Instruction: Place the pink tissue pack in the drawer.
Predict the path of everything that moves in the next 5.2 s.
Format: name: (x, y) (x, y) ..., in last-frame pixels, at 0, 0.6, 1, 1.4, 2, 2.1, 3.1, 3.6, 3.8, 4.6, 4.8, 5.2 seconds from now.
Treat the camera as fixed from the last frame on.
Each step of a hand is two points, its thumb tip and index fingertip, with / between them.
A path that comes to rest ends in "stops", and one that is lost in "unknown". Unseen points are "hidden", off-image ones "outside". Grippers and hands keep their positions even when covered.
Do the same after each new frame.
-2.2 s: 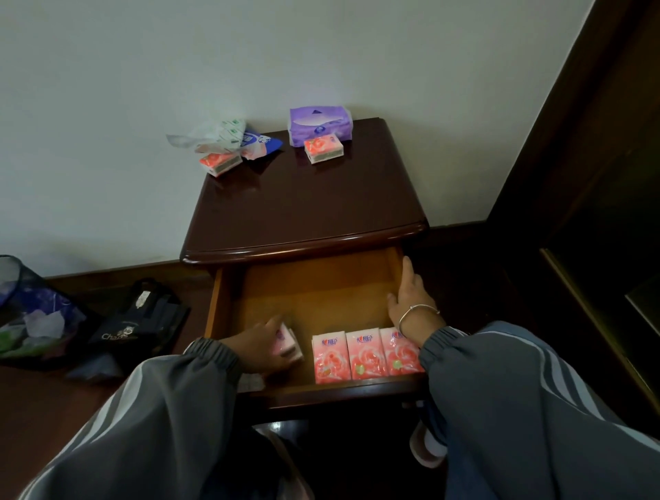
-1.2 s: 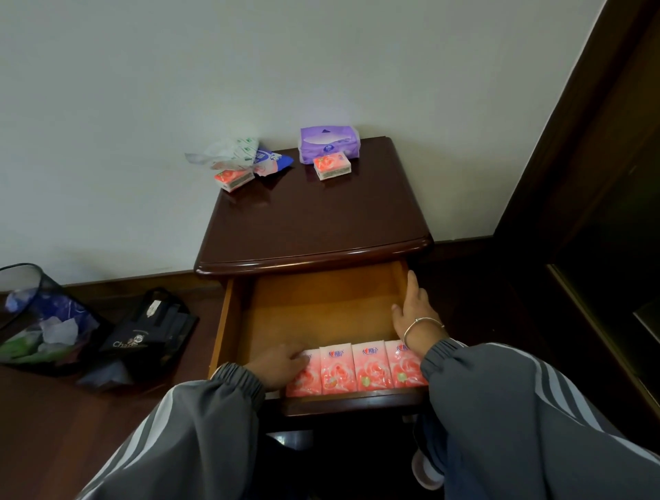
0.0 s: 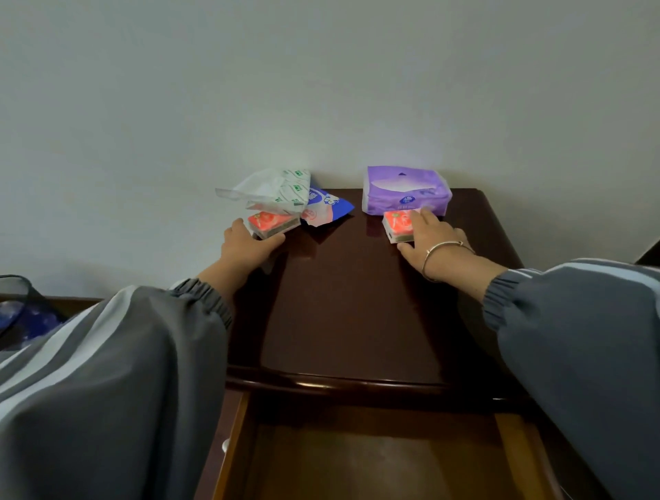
pink pocket tissue pack: (271, 223) (289, 256) (300, 328) (322, 349) (198, 323) (199, 330) (198, 349) outside outside hidden hidden hidden
pink pocket tissue pack: (402, 225) (407, 250) (421, 317) (434, 346) (215, 305) (207, 312) (191, 331) outside outside outside outside outside
green and white tissue pack: (276, 191) (276, 191) (276, 191) (276, 191) (276, 191) (276, 191) (379, 246) (509, 453) (523, 455) outside outside outside
left hand: (282, 235)/(243, 221) (295, 272)/(268, 259) (321, 347)/(270, 310) (326, 352)/(304, 337) (246, 305)/(236, 304) (238, 307)/(235, 306) (224, 321)/(200, 306) outside outside outside outside/(280, 492) outside
right hand: (400, 243)/(412, 213) (412, 264)/(417, 242) (432, 319)/(436, 298) (428, 354)/(443, 335) (311, 263)/(303, 244) (296, 245)/(292, 221) (440, 300)/(453, 304) outside outside outside outside outside

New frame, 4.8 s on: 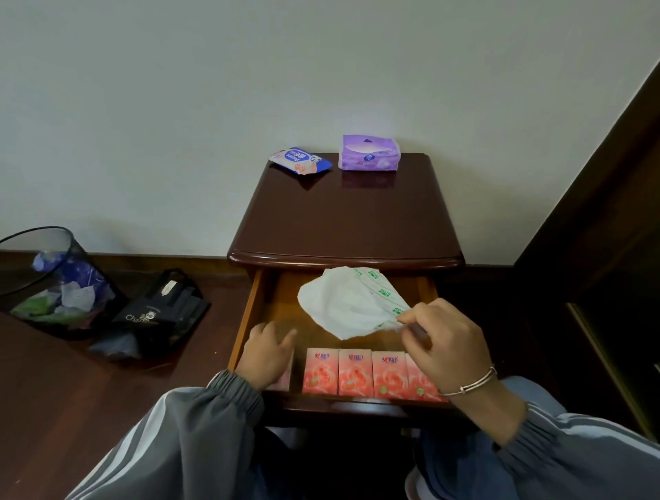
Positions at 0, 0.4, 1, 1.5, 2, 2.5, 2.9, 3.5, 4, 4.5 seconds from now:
green and white tissue pack: (356, 301) (322, 289) (288, 318) (296, 308) (293, 305) stops
left hand: (294, 325)/(282, 326) (324, 298)/(332, 288) (279, 324)/(265, 315) (297, 316)/(266, 302) (308, 315)/(300, 328) (282, 361)/(262, 347) (281, 351)/(269, 359) (311, 313)/(306, 319) (294, 326)/(290, 339) (291, 253)/(300, 245)
right hand: (403, 324)/(407, 323) (341, 318)/(349, 324) (436, 337)/(448, 311) (437, 339)/(447, 307) (439, 344)/(450, 308) (438, 340)/(449, 307) (437, 342)/(447, 308) (435, 338)/(447, 307) (435, 339)/(446, 307) (418, 262)/(419, 244)

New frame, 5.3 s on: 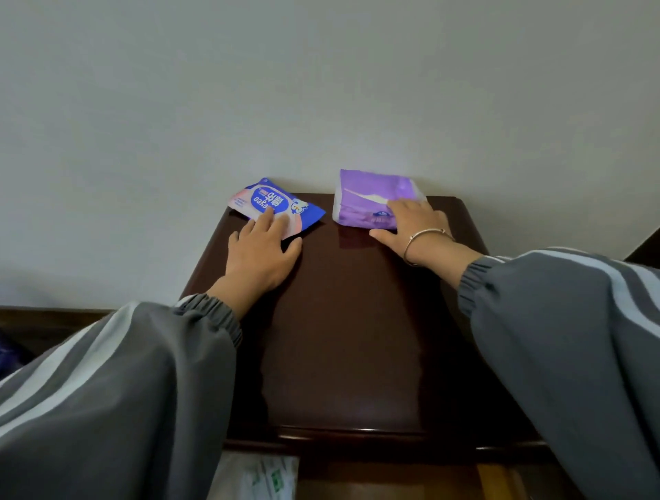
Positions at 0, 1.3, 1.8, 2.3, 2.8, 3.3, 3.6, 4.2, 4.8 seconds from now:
green and white tissue pack: (260, 479) (260, 479) (260, 479) (260, 479) (260, 479) (260, 479) outside outside outside
blue and pink wet wipes pack: (275, 206) (300, 237) outside hidden hidden hidden hidden hidden hidden
purple tissue pack: (377, 199) (417, 276) (423, 304) (431, 324) (601, 480) outside outside outside outside
left hand: (297, 238)/(284, 217) (314, 248)/(266, 217) (286, 371)/(226, 310) outside outside/(309, 465) outside outside/(204, 474) outside/(251, 465) outside/(252, 472)
right hand: (372, 230)/(390, 209) (391, 324)/(417, 262) (408, 365)/(419, 294) (472, 329)/(482, 306) outside outside outside outside outside

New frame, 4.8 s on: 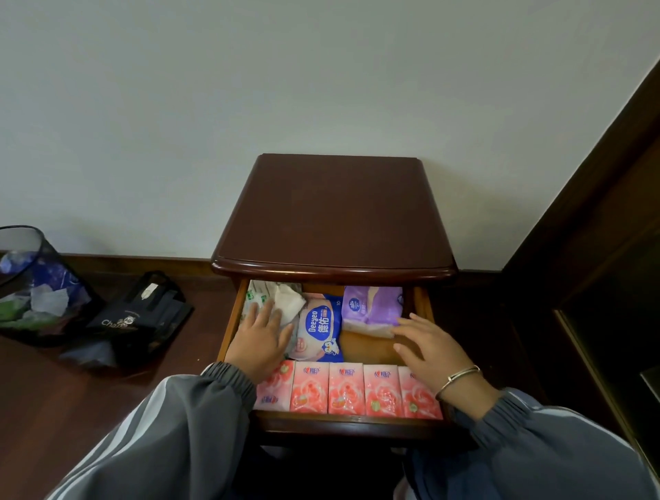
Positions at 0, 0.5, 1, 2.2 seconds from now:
wooden drawer with pink packs: (334, 356) (334, 356) (333, 314) hidden
wooden drawer with blue and green packs: hidden hidden (329, 400) (333, 368)
left hand: (287, 324)/(280, 307) (298, 375)/(299, 325) (256, 377)/(260, 293) (272, 429)/(287, 421)
right hand: (393, 341)/(386, 322) (396, 452)/(380, 361) (392, 371)/(401, 289) (422, 397)/(393, 409)

